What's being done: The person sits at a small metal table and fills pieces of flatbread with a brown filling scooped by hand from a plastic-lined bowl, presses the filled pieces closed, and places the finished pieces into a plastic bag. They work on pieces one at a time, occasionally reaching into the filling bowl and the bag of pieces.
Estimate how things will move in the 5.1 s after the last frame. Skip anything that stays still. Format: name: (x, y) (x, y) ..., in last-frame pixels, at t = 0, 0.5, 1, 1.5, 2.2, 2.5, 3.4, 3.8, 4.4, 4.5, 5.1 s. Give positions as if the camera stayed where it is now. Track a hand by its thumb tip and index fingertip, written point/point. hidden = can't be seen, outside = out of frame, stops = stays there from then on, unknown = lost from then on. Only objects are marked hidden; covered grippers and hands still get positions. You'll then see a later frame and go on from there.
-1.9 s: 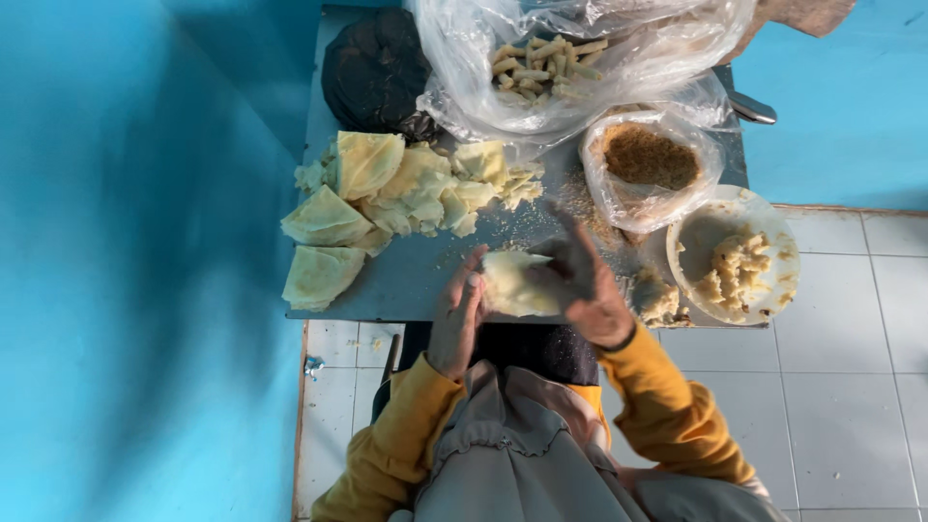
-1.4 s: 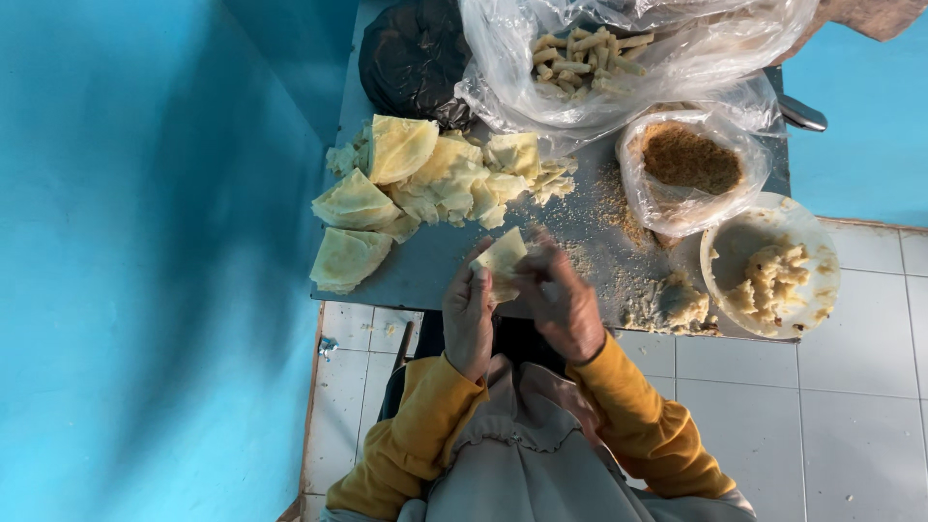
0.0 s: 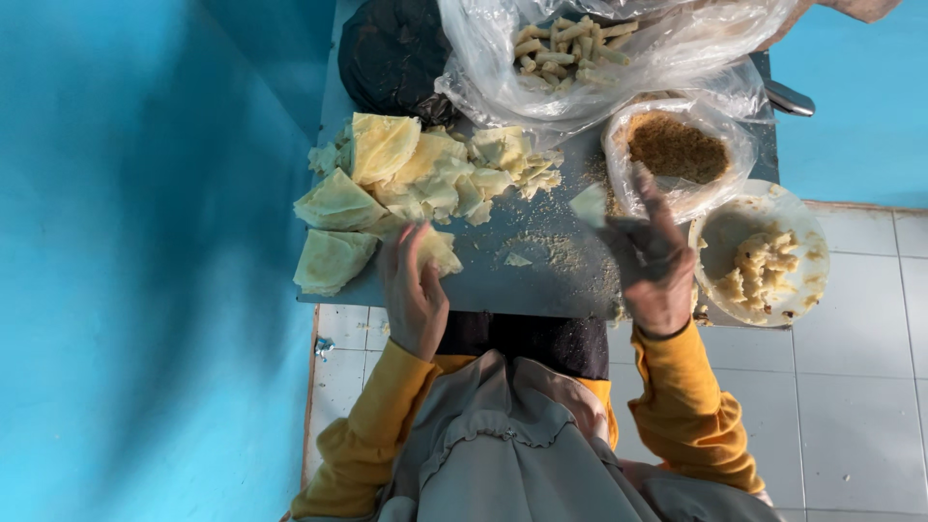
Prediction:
triangular flatbread piece: (589, 204) (563, 245) (538, 284) stops
left hand: (430, 262)/(427, 229) (517, 319)/(527, 297) (535, 320)/(543, 296) (526, 319)/(532, 296) (504, 317)/(513, 293) (504, 317)/(513, 292) (507, 317)/(515, 293) (507, 316)/(515, 292) (504, 318)/(508, 299) (504, 318)/(508, 301) (511, 298)/(499, 290)
right hand: (608, 230)/(639, 179) (520, 265)/(521, 212) (587, 150)/(584, 113) (648, 259)/(620, 237) (671, 350)/(658, 304) (677, 317)/(634, 301) (540, 305)/(529, 260) (565, 284)/(542, 253) (658, 159)/(650, 145) (646, 162)/(647, 136) (606, 224)/(624, 203)

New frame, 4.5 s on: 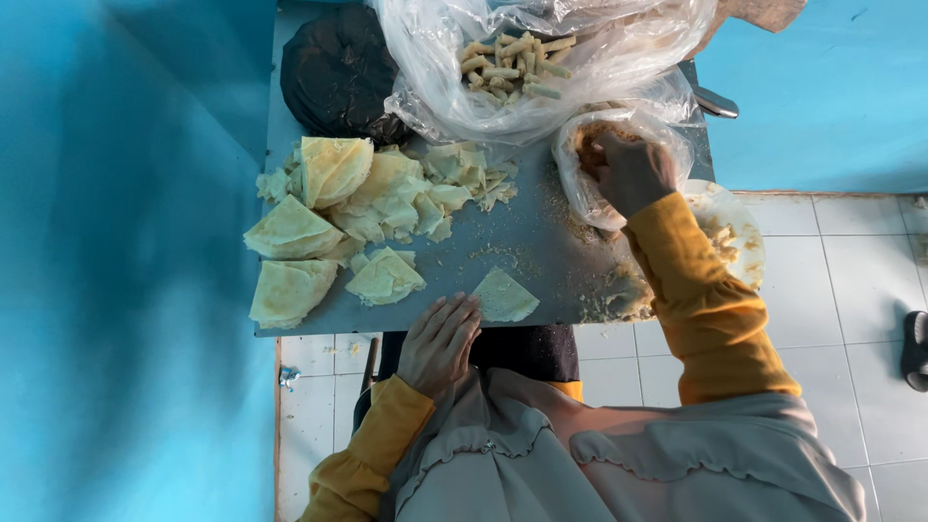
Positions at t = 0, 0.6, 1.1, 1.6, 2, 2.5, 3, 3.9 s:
left hand: (473, 329)/(477, 311) (479, 309)/(467, 302) (476, 307)/(465, 305) (483, 304)/(474, 302) (491, 319)/(493, 297) (491, 317)/(499, 303) (494, 311)/(498, 299) (486, 298)/(491, 286)
right hand: (595, 166)/(594, 142) (564, 229)/(579, 208) (547, 316)/(527, 297) (554, 309)/(535, 289) (549, 307)/(527, 289) (525, 319)/(525, 278) (516, 297)/(507, 248) (516, 290)/(512, 238)

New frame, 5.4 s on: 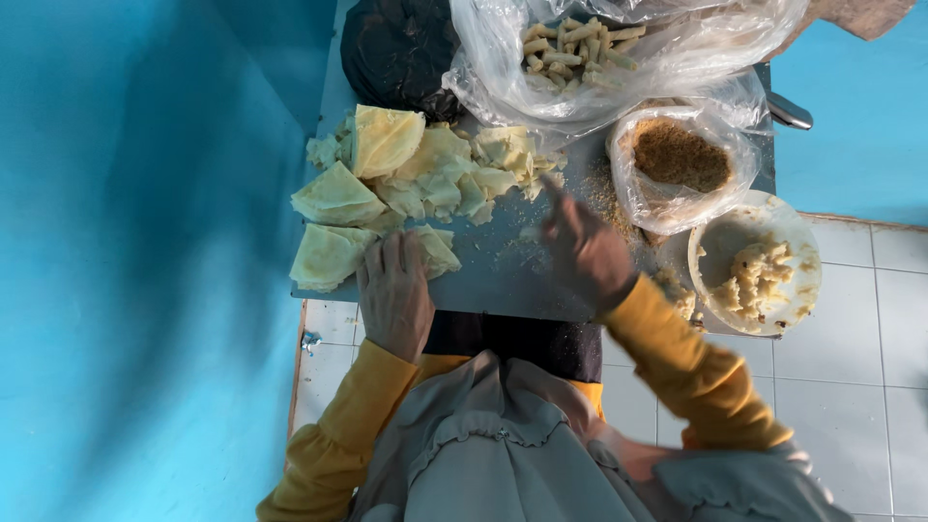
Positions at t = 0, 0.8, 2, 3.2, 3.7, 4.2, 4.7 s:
triangular flatbread piece: hidden (455, 227) (535, 282) stops
left hand: (423, 268)/(412, 229) (456, 243)/(448, 222) (537, 280)/(527, 255) (508, 313)/(518, 293) (518, 322)/(525, 302) (522, 318)/(529, 299) (513, 281)/(510, 262)
right hand: (544, 212)/(562, 192) (474, 241)/(487, 186) (554, 280)/(560, 232) (664, 337)/(629, 320) (566, 294)/(535, 257) (542, 221)/(516, 221) (536, 222)/(543, 196)

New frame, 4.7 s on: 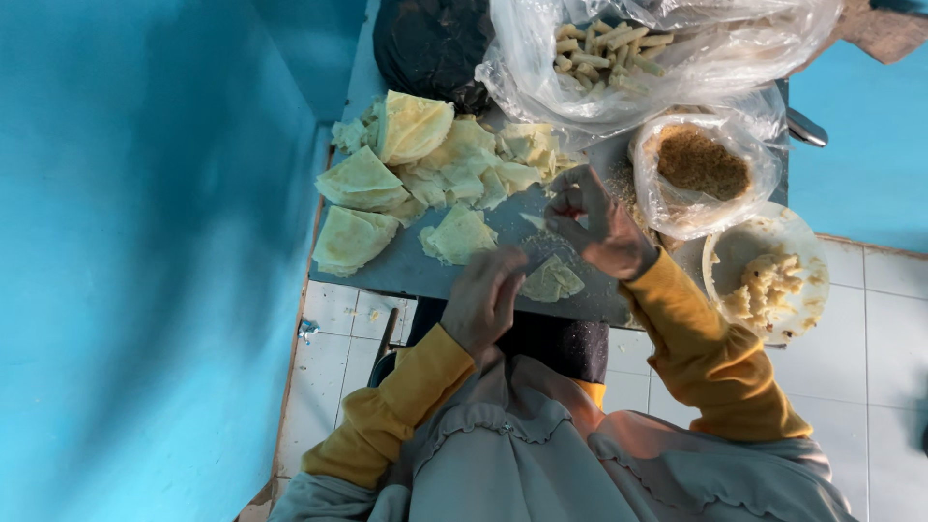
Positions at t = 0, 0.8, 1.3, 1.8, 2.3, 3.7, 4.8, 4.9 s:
left hand: (524, 278)/(523, 258) (517, 262)/(519, 259) (525, 316)/(535, 295) (520, 316)/(528, 300) (521, 293)/(512, 279) (532, 311)/(548, 286) stops
right hand: (549, 221)/(557, 196) (559, 283)/(561, 242) (569, 280)/(572, 244) (659, 167)/(670, 132) (657, 180)/(683, 156) (581, 275)/(586, 247) (580, 280)/(575, 248) (580, 279)/(577, 242)

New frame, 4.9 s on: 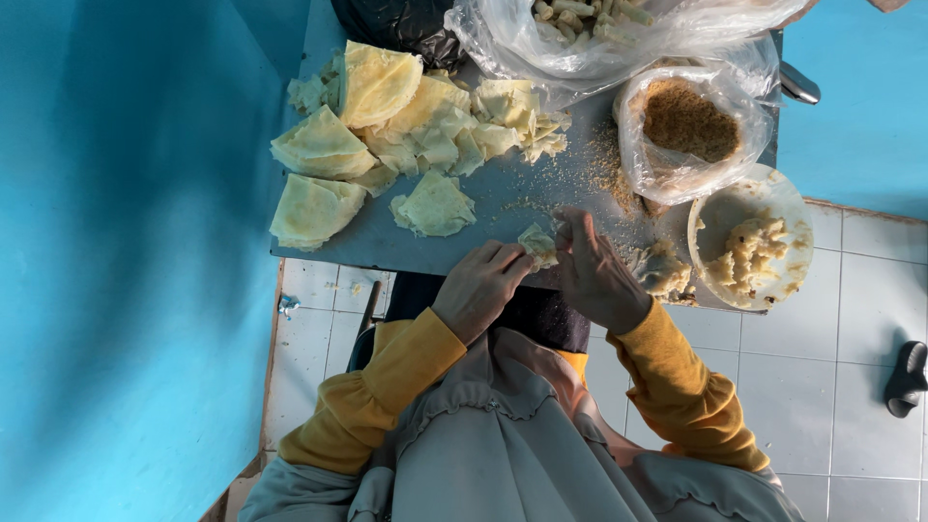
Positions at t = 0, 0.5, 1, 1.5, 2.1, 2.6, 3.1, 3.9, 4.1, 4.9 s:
triangular flatbread piece: (538, 246) (535, 244) (533, 241) (522, 242) (534, 238) (531, 242) (528, 224) hidden hidden hidden
left hand: (516, 279)/(530, 259) (523, 268)/(530, 254) (519, 270)/(524, 250) (513, 244)/(514, 238) (516, 258)/(519, 240) (516, 265)/(518, 241) (522, 233)/(509, 186) (409, 215)/(409, 192) (412, 216)/(409, 193) (476, 268)/(482, 243)
right hand: (563, 250)/(560, 211) (543, 270)/(543, 227) (541, 259)/(569, 231) (536, 248)/(545, 191) (539, 243)/(554, 188) (542, 267)/(549, 221) (559, 247)/(559, 190) (445, 232)/(441, 179) (464, 199)/(473, 142) (530, 258)/(531, 212)

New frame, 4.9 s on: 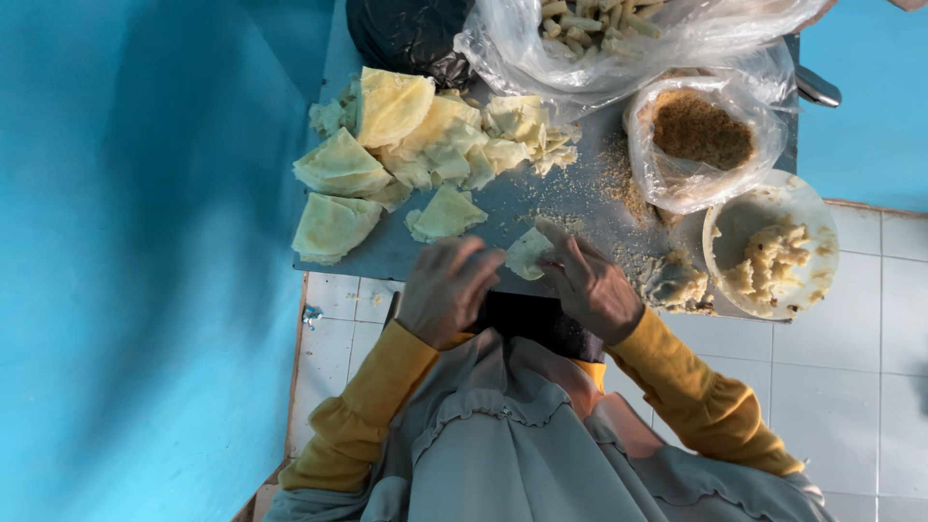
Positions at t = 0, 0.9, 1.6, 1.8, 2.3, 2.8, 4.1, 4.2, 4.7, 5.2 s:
triangular flatbread piece: (528, 254) (543, 268) (543, 268) (543, 268) (543, 268) (543, 268) (545, 267) (544, 268) (545, 264) (543, 255)
left hand: (490, 278)/(496, 253) (508, 303)/(533, 280) (513, 307)/(538, 281) (514, 305)/(539, 279) (509, 309)/(535, 281) (504, 302)/(530, 281) (523, 272)/(518, 268) (520, 275)/(523, 266) (528, 296)/(541, 270) (531, 281)/(538, 262)
right hand: (544, 268)/(544, 222) (675, 321)/(646, 297) (576, 267)/(558, 227) (568, 266)/(554, 253) (575, 281)/(541, 247) (653, 121)/(658, 106) (573, 273)/(574, 259) (572, 273)/(573, 256) (558, 295)/(558, 264) (555, 271)/(560, 246)

